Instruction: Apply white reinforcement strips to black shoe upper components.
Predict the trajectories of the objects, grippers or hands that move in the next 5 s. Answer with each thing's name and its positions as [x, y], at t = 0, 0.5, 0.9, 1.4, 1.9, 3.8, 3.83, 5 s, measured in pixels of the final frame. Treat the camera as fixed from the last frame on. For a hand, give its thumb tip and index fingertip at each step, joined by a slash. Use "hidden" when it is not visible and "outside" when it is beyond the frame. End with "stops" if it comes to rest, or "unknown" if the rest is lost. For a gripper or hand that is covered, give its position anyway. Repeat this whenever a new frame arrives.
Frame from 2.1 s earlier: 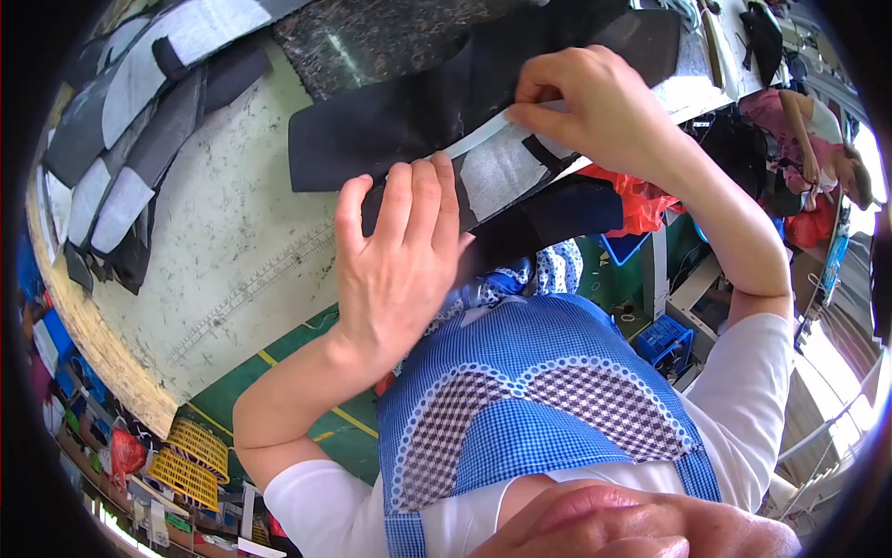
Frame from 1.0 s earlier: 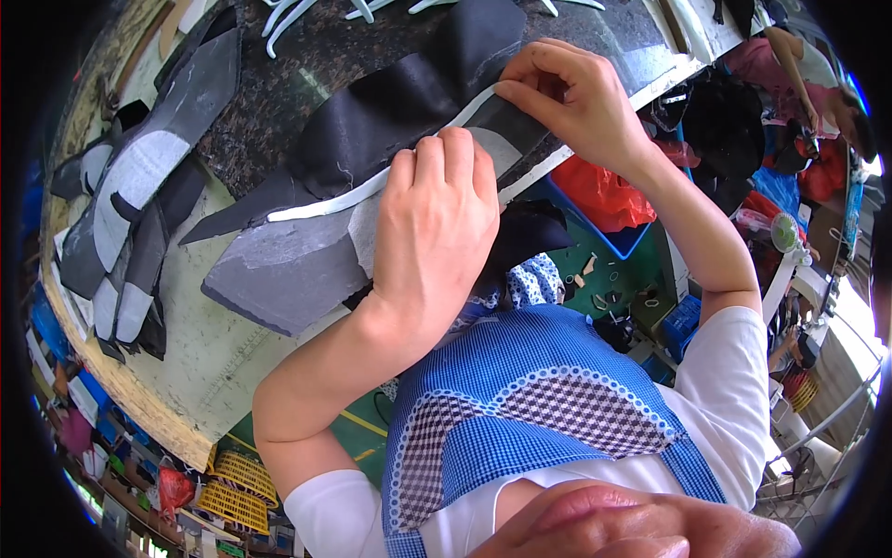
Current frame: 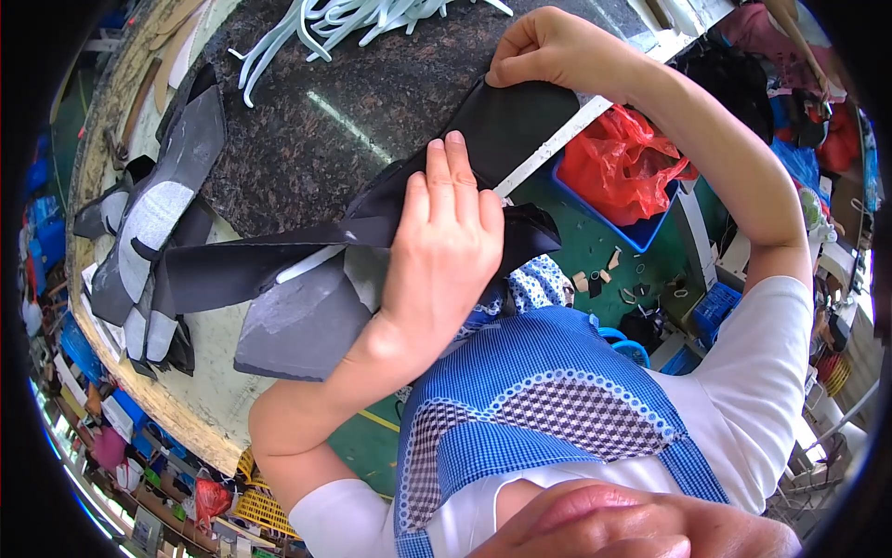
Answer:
black shoe upper with grey lining: [383, 226] [374, 239] [386, 224] [401, 209] [390, 225] hidden hidden [411, 332]
black shoe upper with grey lining: [156, 216] [156, 216] [156, 216] [156, 216] [156, 216] [361, 183] [381, 176] [367, 215]
left hand: [474, 209]/[459, 200] [442, 210]/[440, 216] [347, 252]/[357, 228] [332, 222]/[331, 204] [297, 284]/[320, 239] [370, 214]/[357, 200] [429, 242]/[415, 224] [301, 292]/[278, 261]
right hand: [495, 83]/[498, 83] [533, 143]/[497, 124] [465, 209]/[430, 196] [416, 216]/[382, 186] [441, 225]/[376, 222] [431, 430]/[406, 414] [453, 436]/[426, 422] unknown

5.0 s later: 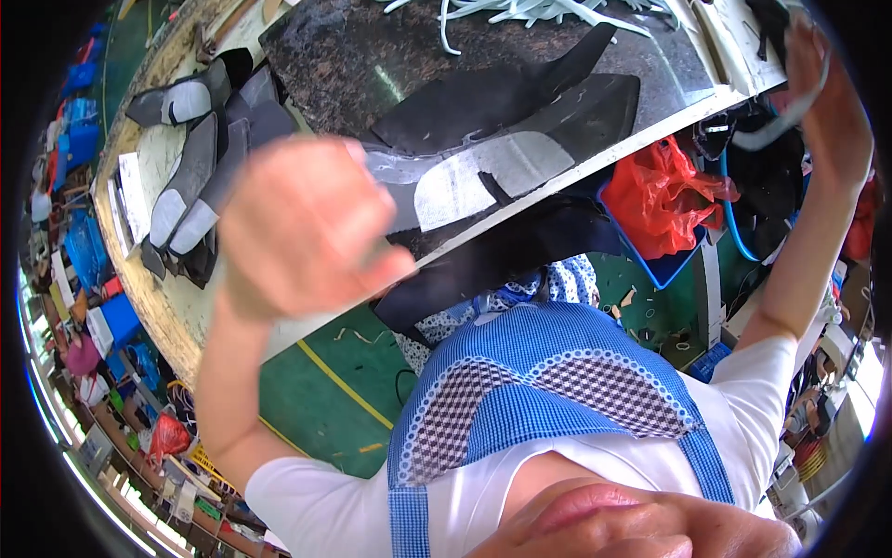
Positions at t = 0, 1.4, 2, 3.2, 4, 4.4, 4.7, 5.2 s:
black shoe upper with grey lining: [481, 146] [483, 172] [483, 171] [465, 163] [528, 161] [479, 179] [476, 188] [495, 183]
white reinforcement strip: [787, 114] [482, 179] [502, 164] [456, 167] [395, 151] [417, 195] hidden hidden
left hand: [390, 199]/[384, 161] [449, 256]/[444, 196] [514, 221]/[528, 176] [537, 195]/[555, 124] [526, 166]/[520, 167] [555, 197]/[546, 179] [535, 187]/[530, 194] [439, 191]/[455, 176]

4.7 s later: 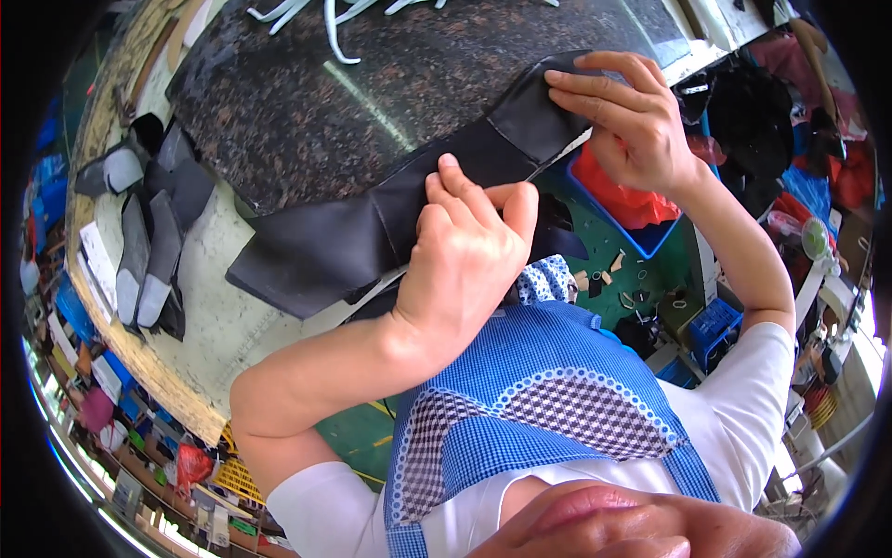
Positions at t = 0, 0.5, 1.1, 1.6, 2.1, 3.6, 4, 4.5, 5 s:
black shoe upper with grey lining: [411, 202] [427, 198] [418, 207] [423, 200] [428, 292] hidden [450, 283] stops
black shoe upper with grey lining: [132, 251] [132, 251] [132, 251] [132, 251] [148, 234] [208, 21] [387, 138] [379, 161] [431, 153]
white reinforcement strip: hidden hidden hidden hidden hidden hidden [339, 15] [383, 25] [497, 71]
left hand: [477, 193]/[471, 203] [367, 219]/[379, 200] [313, 263]/[337, 221] [382, 287]/[346, 229] [139, 294]/[118, 275] [180, 143]/[164, 128] [431, 204]/[430, 186] outside [375, 287]/[365, 255]
right hand: [584, 136]/[551, 114] [495, 212]/[463, 189] [455, 227]/[393, 217] [505, 207]/[484, 195] [482, 308]/[470, 284] [419, 403]/[419, 373] outside unknown

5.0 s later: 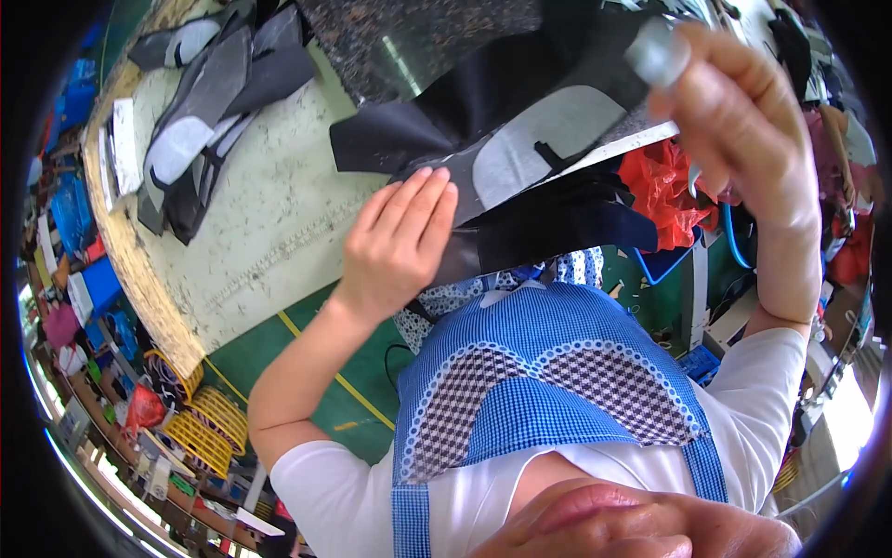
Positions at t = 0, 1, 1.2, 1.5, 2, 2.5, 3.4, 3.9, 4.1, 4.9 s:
black shoe upper with grey lining: [509, 126] [517, 126] [513, 127] [521, 140] [504, 126] [484, 112] [443, 111] [449, 140] [464, 155] [496, 137]
white reinforcement strip: [658, 56] [455, 162] [457, 160] [474, 153] [516, 122] [501, 108] [416, 114] [410, 128] [408, 144] hidden
left hand: [438, 224]/[445, 187] [438, 228]/[456, 194] [436, 224]/[452, 191] [434, 211]/[452, 165] [502, 222]/[509, 146] [523, 167]/[531, 123] [588, 122]/[577, 61] [567, 133]/[562, 136] [581, 152]/[570, 144] [464, 117]/[473, 101]
right hand: [646, 79]/[621, 90] [474, 158]/[490, 177] [478, 154]/[499, 172] [489, 151]/[516, 146] [541, 110]/[567, 96] [594, 91]/[607, 84] [595, 126]/[598, 80] [644, 75]/[626, 71] [614, 80]/[618, 88] [594, 121]/[573, 105]

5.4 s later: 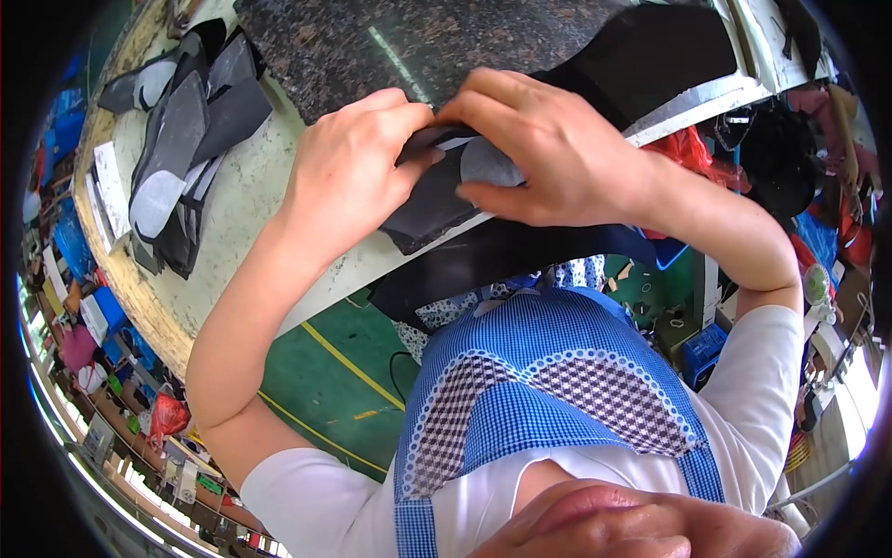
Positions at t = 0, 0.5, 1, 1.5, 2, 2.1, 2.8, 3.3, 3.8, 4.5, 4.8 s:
black shoe upper with grey lining: [502, 146] [493, 157] [505, 135] [495, 243] [501, 239] stops
black shoe upper with grey lining: [167, 160] [167, 160] [167, 160] [167, 160] [147, 186] [152, 172] hidden [458, 87] [469, 86] [480, 110] [469, 118]
white reinforcement strip: hidden hidden hidden hidden hidden hidden hidden hidden hidden [440, 185] [430, 167]
left hand: [411, 154]/[416, 127] [355, 197]/[392, 154] [461, 241]/[476, 174] [183, 184]/[156, 160] [84, 184]/[76, 165] [98, 170]/[95, 146] unknown
right hand: [485, 170]/[468, 121] [516, 177]/[458, 156] [570, 166]/[552, 142] [534, 267]/[528, 248] [274, 203]/[258, 158] [198, 132]/[206, 124] [313, 143]/[325, 142] outside unknown

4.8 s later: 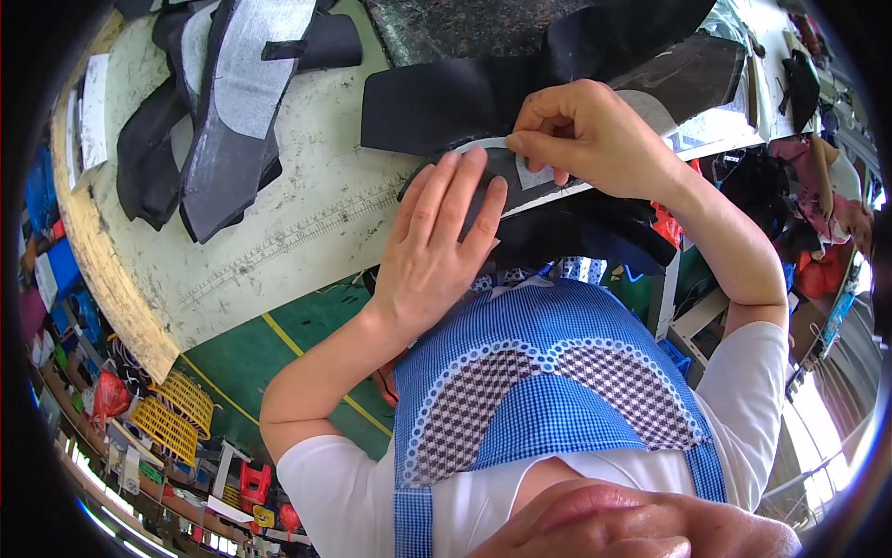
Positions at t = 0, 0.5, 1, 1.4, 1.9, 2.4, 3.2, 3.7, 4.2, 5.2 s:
black shoe upper with grey lining: [544, 105] [539, 114] [520, 113] [502, 105] [501, 98] [541, 123] [568, 127] [573, 140] [570, 145] [500, 249]
black shoe upper with grey lining: [251, 84] [251, 84] [251, 84] [251, 84] [251, 84] [251, 84] [251, 84] [251, 84] [251, 84] [272, 1]
white reinforcement strip: [488, 142] [536, 121] [523, 115] [497, 107] [465, 102] [446, 118] hidden hidden hidden hidden
left hand: [485, 234]/[505, 180] [489, 221]/[493, 140] [551, 158]/[559, 115] [573, 164]/[590, 101] [610, 149]/[610, 82] [582, 148]/[578, 149] [520, 119]/[514, 97] [452, 144]/[483, 118] [423, 165]/[465, 134] [271, 50]/[263, 10]
right hand: [517, 144]/[525, 149] [582, 103]/[590, 100] [613, 77]/[627, 71] [627, 82]/[637, 78] [654, 80]/[667, 71] [669, 41]/[646, 72] [603, 128]/[590, 100] [577, 161]/[586, 112] [570, 163]/[528, 136] [534, 291]/[532, 261]

